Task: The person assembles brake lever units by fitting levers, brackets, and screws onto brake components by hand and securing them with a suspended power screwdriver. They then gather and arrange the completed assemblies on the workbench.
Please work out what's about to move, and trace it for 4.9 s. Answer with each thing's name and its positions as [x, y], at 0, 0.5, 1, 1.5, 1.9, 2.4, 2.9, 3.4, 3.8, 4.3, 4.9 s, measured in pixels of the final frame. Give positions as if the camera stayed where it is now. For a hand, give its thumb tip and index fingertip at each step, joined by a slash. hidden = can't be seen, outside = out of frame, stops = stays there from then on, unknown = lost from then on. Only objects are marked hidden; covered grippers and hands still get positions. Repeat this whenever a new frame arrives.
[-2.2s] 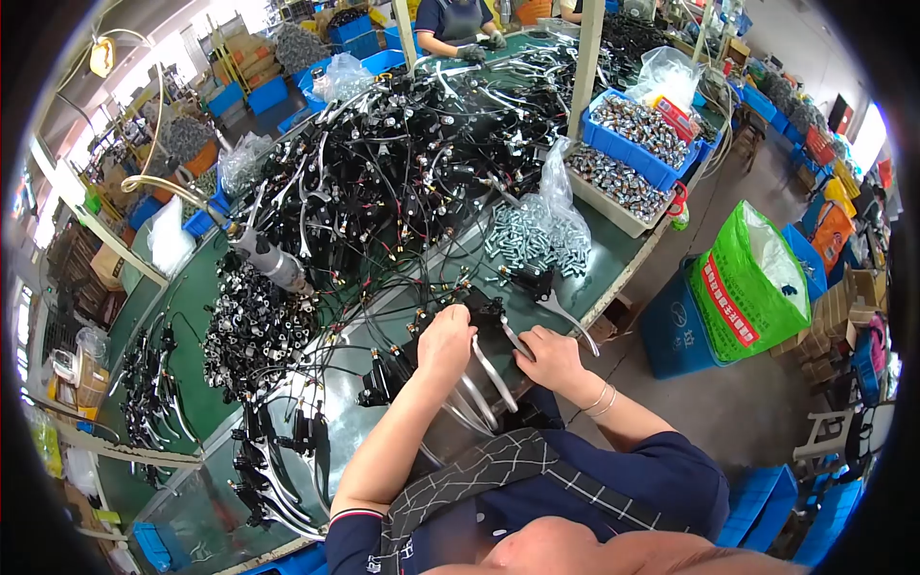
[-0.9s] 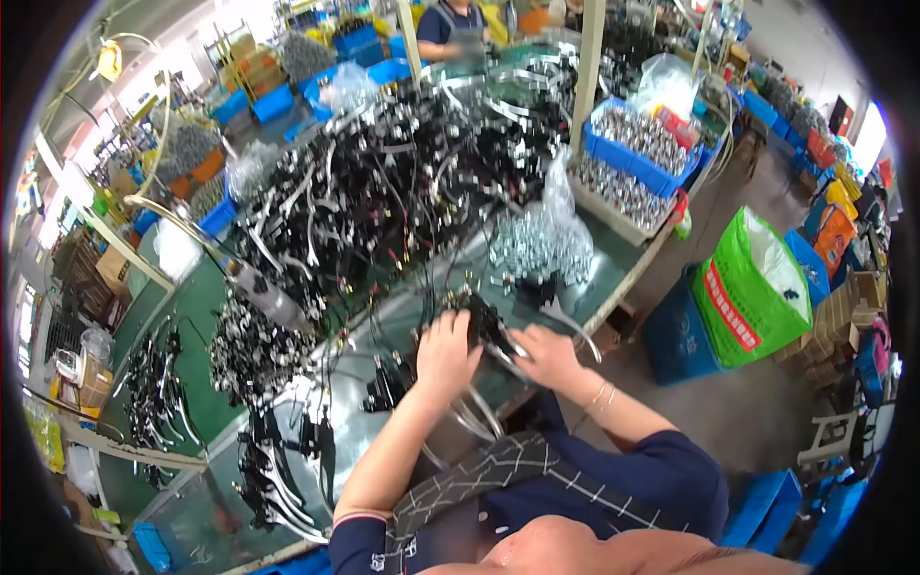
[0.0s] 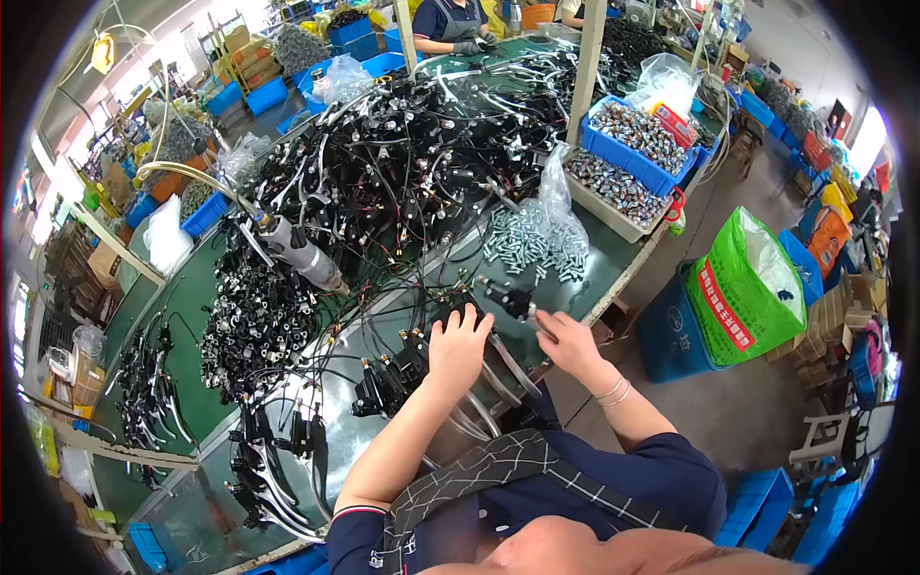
black and silver brake lever: [388, 400] [388, 400] [388, 400] [388, 400] [388, 400] [388, 400] [358, 430] stops
black and silver brake lever: hidden hidden [413, 409] [413, 409] [413, 409] [413, 409] [413, 409] [410, 406] [394, 407] stops
black and silver brake lever: hidden hidden [427, 397] [427, 397] [427, 397] [416, 396] [404, 395] stops
black and silver brake lever: [463, 378] [461, 366] [451, 360] [434, 371] stops
black and silver brake lever: [477, 355] [480, 335] [480, 335] [455, 345] [465, 352] [462, 358] [462, 365] [456, 358] stops
black and silver brake lever: [526, 310] [506, 319] [499, 318] stops
small black clamp bracket: hidden hidden hidden hidden hidden hidden hidden hidden hidden [273, 327] [338, 457]
left hand: [478, 341]/[486, 316] [471, 349]/[458, 307] [454, 364]/[421, 326] [438, 373]/[416, 344] [433, 378]/[423, 359] [417, 378]/[411, 358] [351, 432]/[340, 414] [354, 430]/[343, 418] [336, 433]/[324, 417] [289, 340]/[279, 336] [330, 454]/[328, 449]
right hand: [543, 335]/[539, 316] [516, 342]/[515, 325] [496, 338]/[494, 318] [444, 342]/[438, 331] [455, 351]/[447, 338] [453, 352]/[445, 343] [424, 373]/[405, 351] [387, 420]/[371, 407] [377, 416]/[362, 398] [477, 324]/[475, 314] [502, 284]/[500, 277]

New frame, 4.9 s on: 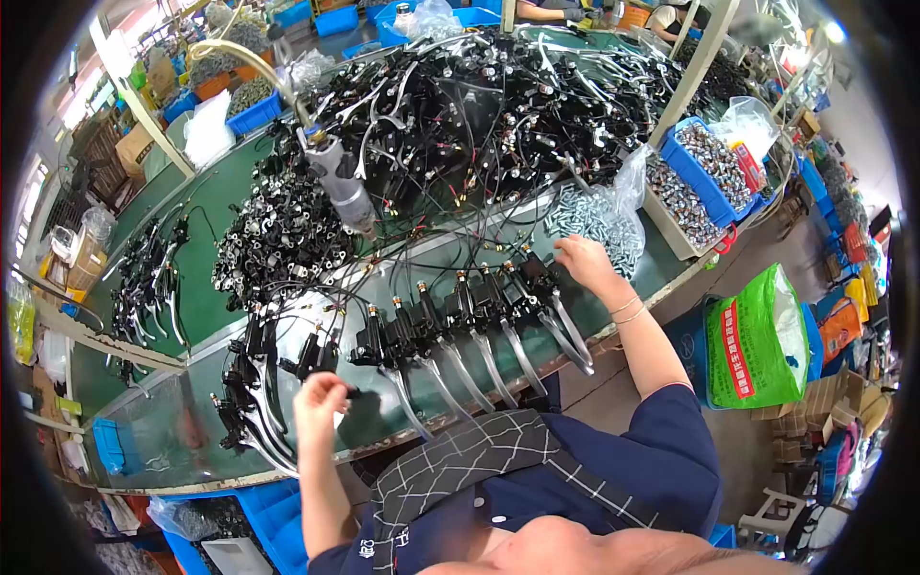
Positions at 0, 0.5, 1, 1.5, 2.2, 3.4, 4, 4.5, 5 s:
suspended grey power screwdriver: [339, 183] [339, 183] [339, 183] [339, 183] [339, 183] [339, 183] [339, 183] [321, 187] [327, 288]
small black clamp bracket: [349, 392] [366, 393] [368, 384] [408, 370] [413, 390] [419, 394] [381, 350] [384, 347] [402, 341]
small silver screw: hidden hidden [544, 230] [411, 365] [409, 386] [413, 391] hidden hidden hidden
left hand: [342, 387]/[341, 382] [367, 405]/[358, 386] [373, 394]/[366, 379] [407, 384]/[405, 366] [404, 378]/[412, 381] [425, 406]/[428, 395] [388, 358]/[374, 345] [391, 361]/[380, 345] [406, 357]/[395, 345]
right hand: [559, 259]/[559, 251] [558, 267]/[547, 260] [546, 237]/[546, 228] [419, 366]/[412, 361] [423, 395]/[414, 388] [428, 400]/[413, 388] [398, 263]/[396, 245] [328, 205]/[336, 169] [346, 310]/[332, 273]

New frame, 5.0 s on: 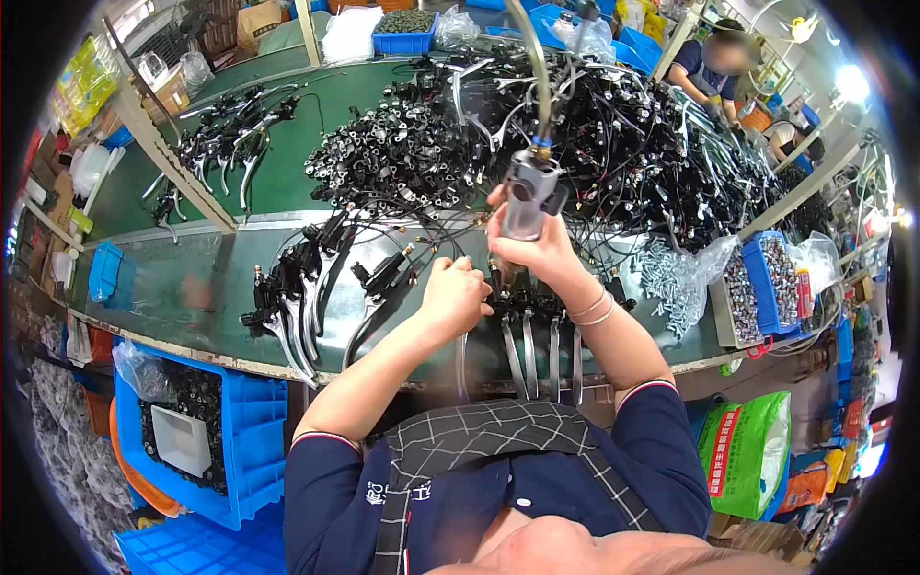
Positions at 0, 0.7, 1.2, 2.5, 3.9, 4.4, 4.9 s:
suspended grey power screwdriver: [525, 208] [551, 218] [552, 217] [516, 231] [521, 124] stops
small black clamp bracket: hidden hidden hidden hidden hidden [472, 198] [487, 216]
left hand: [488, 314]/[481, 300] [503, 315]/[498, 296] [503, 317]/[495, 299] [506, 321]/[494, 311] [454, 184]/[450, 184] [466, 204]/[471, 196] [471, 229]/[474, 227]
right hand: [493, 241]/[492, 204] [513, 245]/[519, 211] [516, 244]/[520, 213] [483, 259]/[490, 254] [652, 250]/[656, 235] [646, 293]/[650, 293] [625, 276]/[623, 269]

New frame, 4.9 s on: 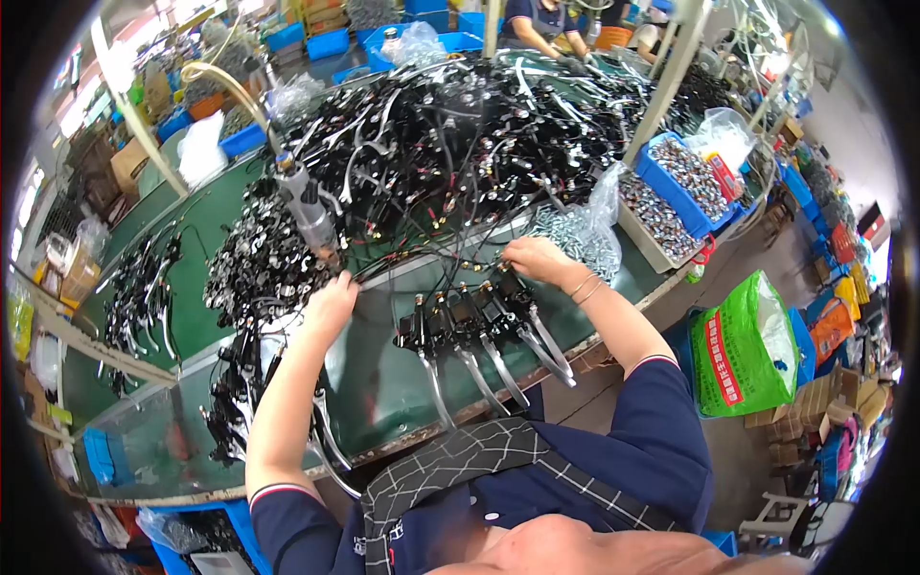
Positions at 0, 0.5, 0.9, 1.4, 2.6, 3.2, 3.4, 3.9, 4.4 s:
suspended grey power screwdriver: [308, 211] [308, 211] [308, 211] [308, 211] [336, 190] [357, 261] [360, 262] [370, 266] [358, 270]
small black clamp bracket: [355, 279] [367, 319] [360, 314] [406, 338] [401, 334] [406, 335] [408, 336] [418, 340] [407, 344]
small silver screw: [503, 256] [511, 264] [504, 234] [412, 326] [392, 333] [396, 332] [398, 333] hidden hidden
left hand: [346, 298]/[348, 294] [361, 308]/[359, 312] [359, 324]/[360, 311] [407, 351]/[404, 335] [401, 340]/[401, 325] [407, 345]/[407, 335] [411, 348]/[408, 337] [414, 348]/[412, 340] [406, 353]/[404, 345]
right hand: [515, 265]/[509, 259] [519, 268]/[515, 265] [503, 244]/[503, 235] [416, 328]/[411, 321] [331, 209]/[335, 180] [361, 289]/[352, 255] [365, 290]/[356, 260] [367, 294]/[361, 264] [350, 301]/[345, 267]

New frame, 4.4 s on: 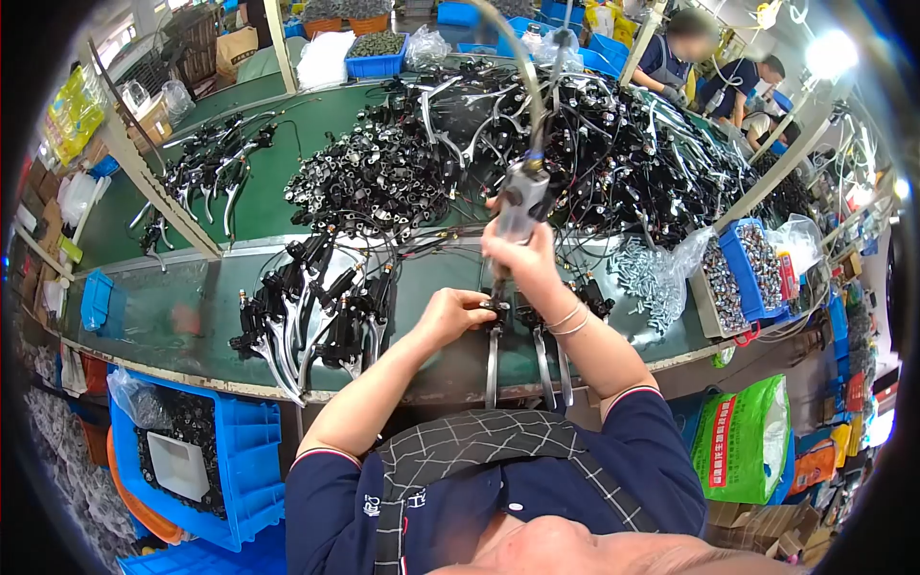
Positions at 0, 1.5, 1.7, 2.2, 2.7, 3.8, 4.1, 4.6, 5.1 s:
suspended grey power screwdriver: [517, 216] [475, 140] stops
black and silver brake lever: [496, 323] [399, 313] stops
black and silver brake lever: [536, 325] [536, 325] [536, 325] [536, 325] [536, 325] [540, 331] [516, 326] stops
small black clamp bracket: hidden [417, 202] [478, 296] [465, 295] [473, 312] [522, 322] [503, 311] [510, 312] [513, 311]
small silver screw: hidden hidden hidden hidden [616, 251] [525, 315] [507, 301] stops
left hand: [491, 314]/[489, 306] [420, 189]/[417, 193] [479, 291]/[480, 289] [468, 307]/[462, 289] [470, 324]/[467, 307] [521, 334]/[521, 316] [501, 324]/[499, 306] [510, 322]/[508, 314] [511, 321]/[508, 311]
right hand: [485, 241]/[489, 210] [635, 293]/[633, 287] [617, 280]/[621, 277] [612, 265]/[612, 264] [613, 257]/[617, 255] [537, 318]/[530, 309] [522, 307]/[515, 299] [510, 307]/[512, 299] [471, 180]/[493, 153]

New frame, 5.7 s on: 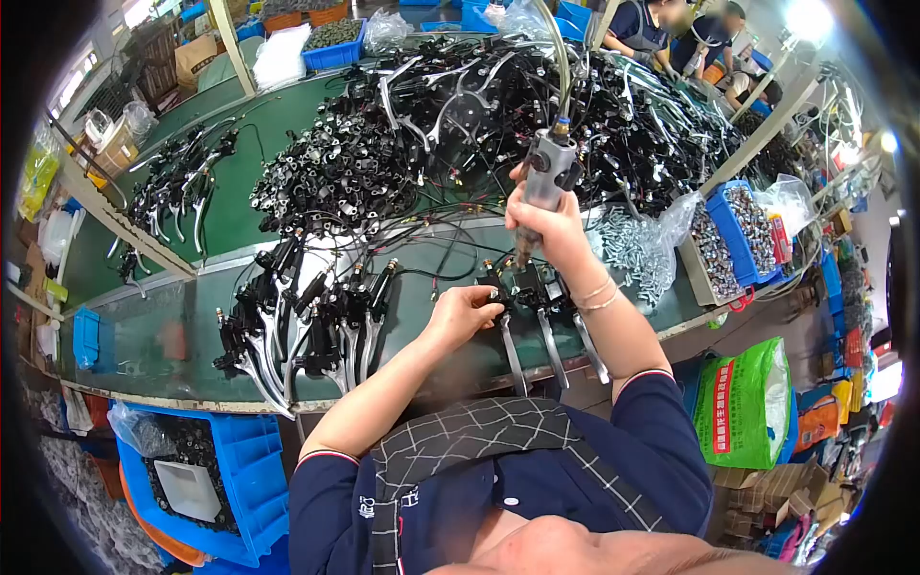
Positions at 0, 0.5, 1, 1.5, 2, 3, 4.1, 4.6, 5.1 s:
suspended grey power screwdriver: [543, 187] [535, 206] [509, 217] [540, 186] [515, 150] [379, 117] stops
black and silver brake lever: [503, 312] [502, 316] [506, 319] [430, 321] [410, 330] stops
small black clamp bracket: [500, 298] [498, 298] [499, 300] [415, 306] hidden hidden hidden hidden hidden
small black clamp bracket: hidden hidden hidden hidden hidden [463, 290] [499, 307] [502, 317] [505, 330]
small silver screw: hidden hidden hidden hidden hidden [612, 255] [515, 299] [511, 306] [514, 322]
left hand: [499, 308]/[498, 296] [492, 310]/[491, 294] [497, 309]/[496, 305] [402, 313]/[407, 297] [339, 176]/[335, 175] [466, 304]/[461, 287] [494, 322]/[498, 304] [495, 325]/[498, 320] [496, 334]/[500, 331]
right hand: [512, 210]/[512, 178] [506, 228]/[505, 201] [480, 241]/[479, 208] [510, 210]/[514, 173] [492, 182]/[504, 144] [619, 262]/[619, 262] [519, 308]/[513, 300] [533, 312]/[523, 299] [536, 326]/[524, 316]

